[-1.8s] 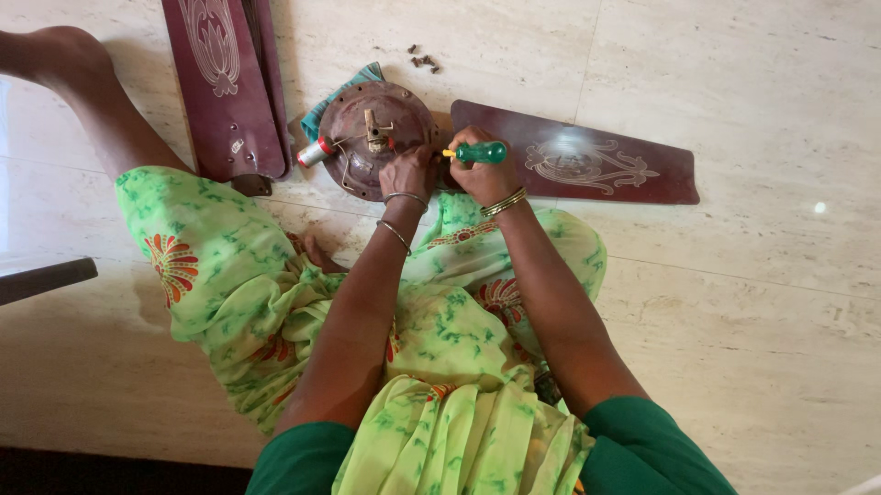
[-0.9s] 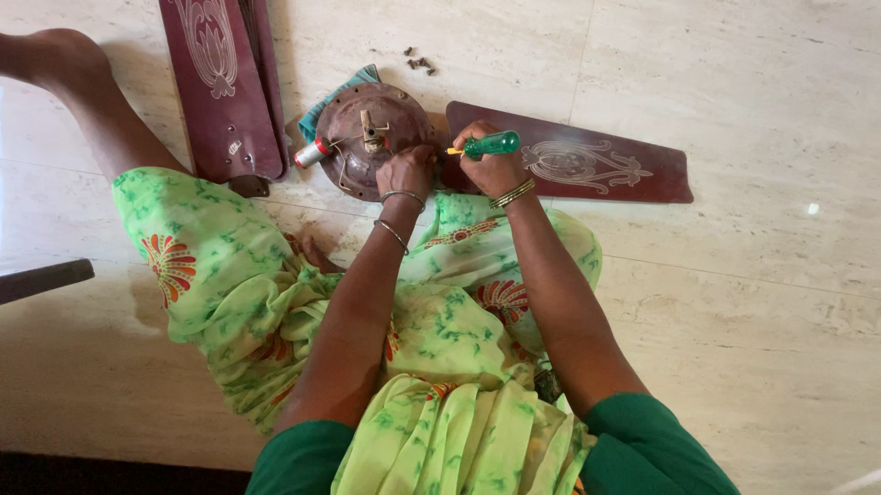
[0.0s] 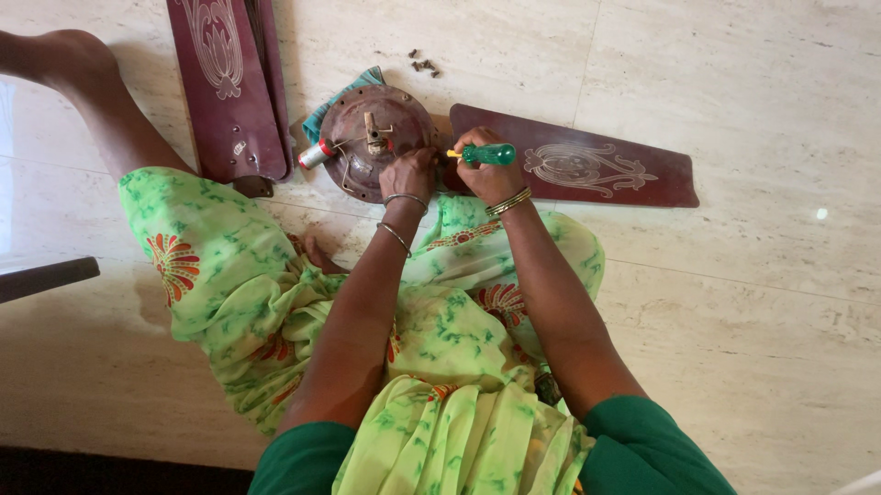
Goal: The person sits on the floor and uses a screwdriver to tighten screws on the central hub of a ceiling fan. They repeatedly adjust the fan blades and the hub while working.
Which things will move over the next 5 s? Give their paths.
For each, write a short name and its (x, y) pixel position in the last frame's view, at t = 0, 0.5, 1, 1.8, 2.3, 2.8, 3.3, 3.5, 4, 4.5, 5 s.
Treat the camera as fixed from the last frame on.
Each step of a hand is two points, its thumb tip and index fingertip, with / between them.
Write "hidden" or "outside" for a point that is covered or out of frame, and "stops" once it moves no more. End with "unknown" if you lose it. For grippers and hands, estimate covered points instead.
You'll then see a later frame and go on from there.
green-handled screwdriver: (479, 154) (475, 153) (505, 152) (518, 144) (501, 164) (423, 210) (381, 231) (380, 234) (381, 233) (377, 235) (374, 236)
maroon fan blade with ornamental pattern: (575, 164) (575, 164) (575, 164) (575, 164) (575, 164) (575, 164) (552, 161) (558, 154) (573, 155) stops
left hand: (432, 159)/(434, 151) (433, 160)/(435, 151) (433, 159)/(430, 157) (459, 219)/(462, 207) (460, 243)/(465, 238) (427, 211)/(439, 204) (375, 213)/(383, 225) stops
right hand: (464, 156)/(463, 146) (463, 157)/(461, 148) (474, 154)/(478, 149) (501, 159)/(512, 155) (497, 172)/(509, 168) (427, 221)/(434, 199) (480, 191)/(476, 147) (494, 171)/(487, 145) (502, 175)/(498, 152) (414, 209)/(408, 197) (426, 219)/(417, 213)

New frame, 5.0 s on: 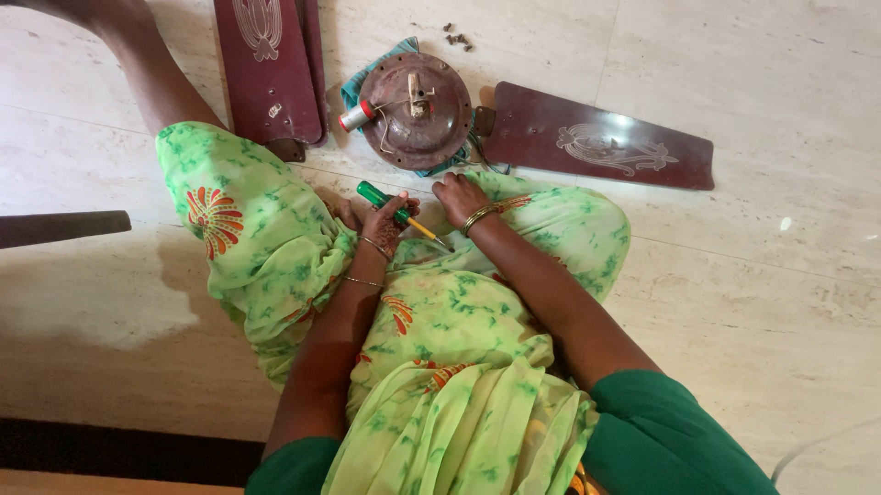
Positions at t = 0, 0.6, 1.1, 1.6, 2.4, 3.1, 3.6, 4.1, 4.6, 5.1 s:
green-handled screwdriver: (399, 213) (415, 193) (420, 178) (405, 186) (421, 170) (453, 131) (456, 126) (446, 138) (451, 169) (462, 166)
left hand: (402, 195)/(406, 201) (438, 183)/(432, 186) (440, 181)/(433, 185) (425, 184)/(420, 189) (443, 174)/(437, 168) (470, 143)/(462, 140) (473, 137)/(466, 134) (463, 141)/(458, 137) (468, 173)/(457, 170) (481, 172)/(470, 166)
right hand: (450, 200)/(441, 193) (439, 193)/(440, 179) (454, 181)/(456, 173) (538, 111)/(548, 92) (539, 89)/(538, 87) (532, 93)/(531, 92) (505, 124)/(504, 105) (478, 141)/(475, 126) (479, 132)/(470, 125) (475, 128)/(464, 124)

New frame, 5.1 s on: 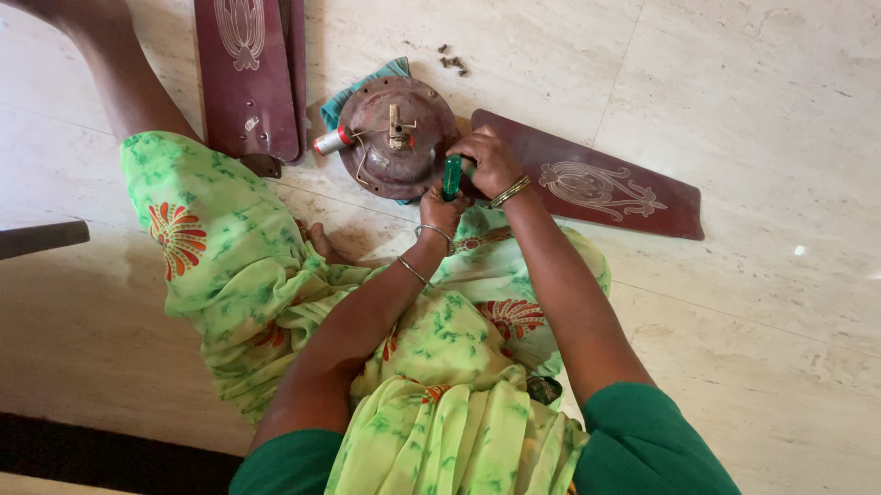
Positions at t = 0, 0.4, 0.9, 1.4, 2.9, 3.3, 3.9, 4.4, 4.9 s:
green-handled screwdriver: (450, 190) (434, 195) (440, 190) (441, 189) (443, 191) (440, 189) (421, 193) (382, 205) (379, 204)
left hand: (469, 197)/(458, 190) (454, 195)/(446, 190) (459, 191)/(455, 184) (460, 189)/(457, 182) (461, 190)/(458, 193) (459, 186)/(456, 190) (439, 193)/(438, 193) (399, 197)/(397, 195) (396, 196)/(394, 195)

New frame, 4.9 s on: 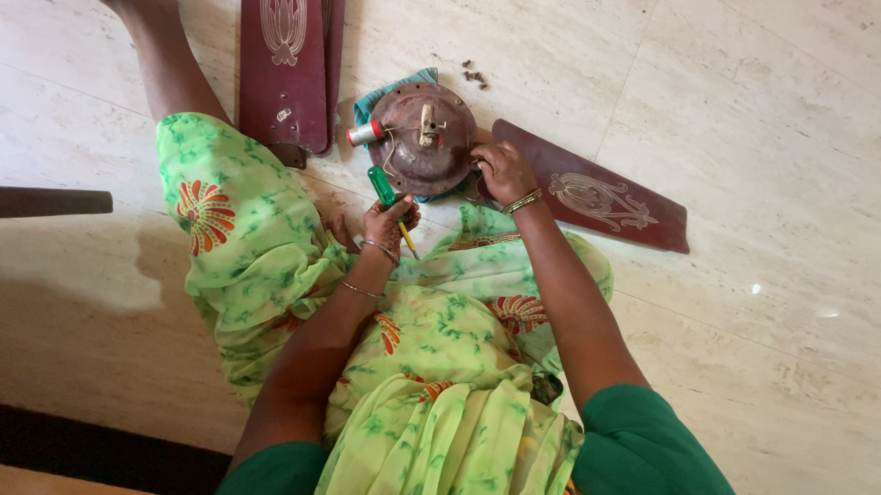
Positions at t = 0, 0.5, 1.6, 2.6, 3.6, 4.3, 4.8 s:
green-handled screwdriver: (391, 205) (392, 205) (387, 206) (380, 211) (385, 208) (410, 203) (405, 204)
left hand: (409, 198)/(406, 197) (408, 198)/(407, 197) (404, 199)/(404, 197) (396, 201)/(395, 200) (400, 199)/(400, 197) (429, 200)/(425, 200) (424, 201)/(420, 201)
right hand: (479, 164)/(475, 152) (475, 165)/(474, 155) (476, 161)/(477, 160) (482, 162)/(482, 158) (509, 158)/(508, 150) (503, 199)/(499, 193) (493, 190)/(494, 174)

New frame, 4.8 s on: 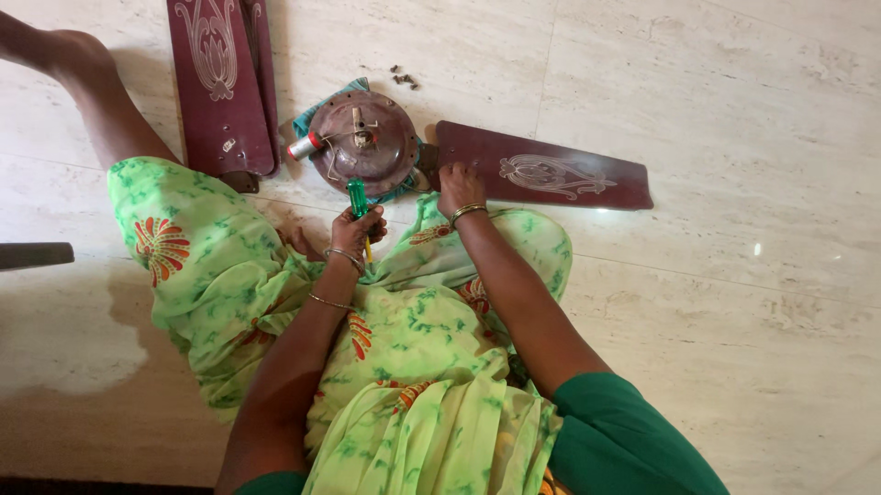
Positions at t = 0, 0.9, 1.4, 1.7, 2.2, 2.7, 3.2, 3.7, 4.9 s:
green-handled screwdriver: (361, 214) (386, 194) (414, 181) (411, 183) (411, 191) (394, 191) stops
maroon fan blade with ornamental pattern: (541, 169) (540, 190) (531, 210) (532, 208) (527, 189) (516, 184) stops
left hand: (379, 209)/(376, 210) (403, 183)/(399, 188) (432, 179)/(424, 177) (426, 192)/(419, 186) (425, 200)/(419, 193) (412, 193)/(397, 186) (415, 191)/(411, 184) stops
right hand: (449, 189)/(447, 173) (454, 178)/(457, 180) (441, 190)/(445, 190) (439, 194)/(440, 194) (436, 191)/(434, 185) (423, 173)/(423, 165) (416, 168)/(409, 159) stops

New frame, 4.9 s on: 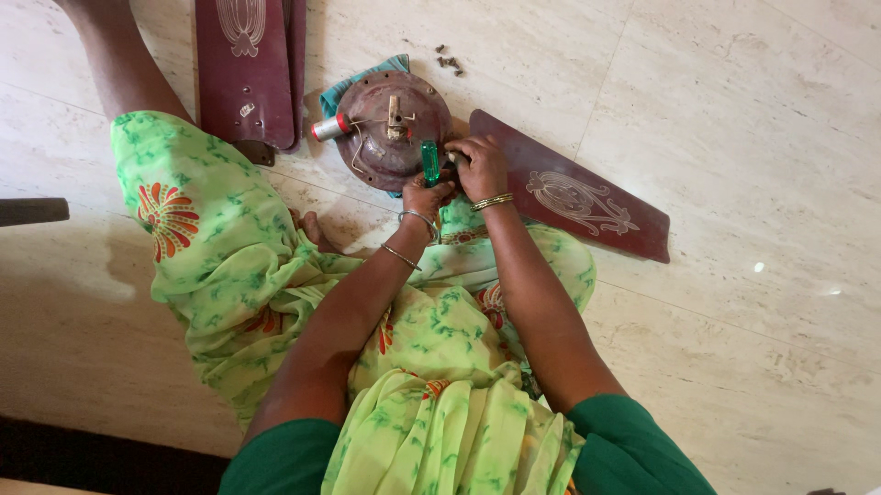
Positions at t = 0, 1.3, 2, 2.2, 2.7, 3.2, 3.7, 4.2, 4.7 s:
green-handled screwdriver: (432, 177) (432, 177) (432, 178) (432, 178) (432, 178) (426, 185) (521, 169) (505, 159) (500, 162)
left hand: (452, 182)/(449, 173) (449, 184)/(448, 174) (449, 184)/(448, 174) (448, 185)/(446, 174) (450, 183)/(447, 173) (442, 192)/(437, 186) (375, 222)/(367, 205) (400, 204)/(398, 181) (421, 189)/(421, 163)
right hand: (457, 155)/(450, 147) (453, 156)/(449, 153) (458, 156)/(443, 151) (457, 158)/(442, 153) (451, 160)/(444, 144) (448, 198)/(453, 179) (526, 172)/(535, 156) (505, 162)/(514, 146) (505, 167)/(508, 153)

